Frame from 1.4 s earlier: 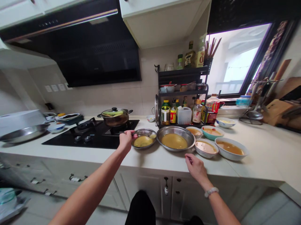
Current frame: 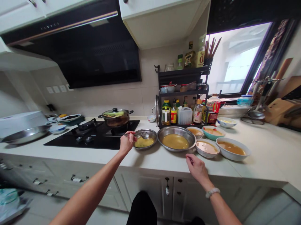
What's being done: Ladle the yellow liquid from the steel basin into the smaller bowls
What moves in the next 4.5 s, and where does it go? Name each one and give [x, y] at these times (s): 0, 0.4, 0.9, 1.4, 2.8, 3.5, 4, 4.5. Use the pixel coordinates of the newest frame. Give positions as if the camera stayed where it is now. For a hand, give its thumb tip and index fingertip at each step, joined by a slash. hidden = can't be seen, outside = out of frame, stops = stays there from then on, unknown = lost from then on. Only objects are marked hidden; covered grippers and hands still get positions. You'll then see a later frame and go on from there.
small steel ladle: [137, 135] [138, 140] [135, 138] [142, 132] [134, 141] [136, 138] [147, 133] [149, 138]
left hand: [133, 133]/[136, 133] [132, 137]/[134, 136] [126, 136]/[128, 135] [133, 129]/[136, 128] [125, 138]/[128, 137] [126, 135]/[129, 134] [137, 130]/[140, 130] [151, 137]/[154, 138]

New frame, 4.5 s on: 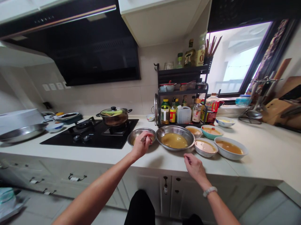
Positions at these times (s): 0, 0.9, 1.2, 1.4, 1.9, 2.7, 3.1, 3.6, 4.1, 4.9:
small steel ladle: [148, 137] [132, 141] [133, 138] [135, 135] [157, 135] [134, 139] [136, 140] [136, 135] [151, 130] [141, 132]
left hand: [149, 137]/[153, 137] [124, 138]/[127, 137] [122, 137]/[125, 135] [125, 133]/[128, 132] [151, 132]/[155, 133] [129, 137]/[132, 138] [127, 137]/[130, 136] [126, 133]/[129, 132] [143, 126]/[146, 126] [138, 133]/[141, 134]

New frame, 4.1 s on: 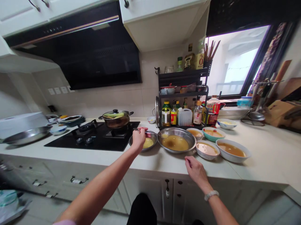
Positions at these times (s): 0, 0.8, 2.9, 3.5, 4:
small steel ladle: [152, 133] [142, 134] [150, 143] stops
left hand: [144, 129]/[147, 129] [139, 135]/[143, 136] [133, 148]/[130, 141] stops
right hand: [187, 160]/[184, 159] [187, 160]/[184, 159] [154, 146]/[152, 144] [156, 147]/[153, 146] [155, 146]/[154, 145]

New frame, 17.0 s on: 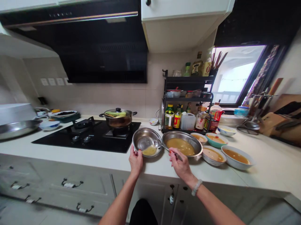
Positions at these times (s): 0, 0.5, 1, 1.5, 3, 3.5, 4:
small steel ladle: [167, 149] [168, 149] [179, 141] [200, 146] [167, 149] [190, 142] [185, 147]
right hand: [171, 154]/[168, 151] [175, 146]/[175, 147] [192, 137]/[192, 140] [206, 150]/[203, 147] [175, 146]/[175, 147] [200, 141]/[200, 142] [194, 156]/[190, 150]

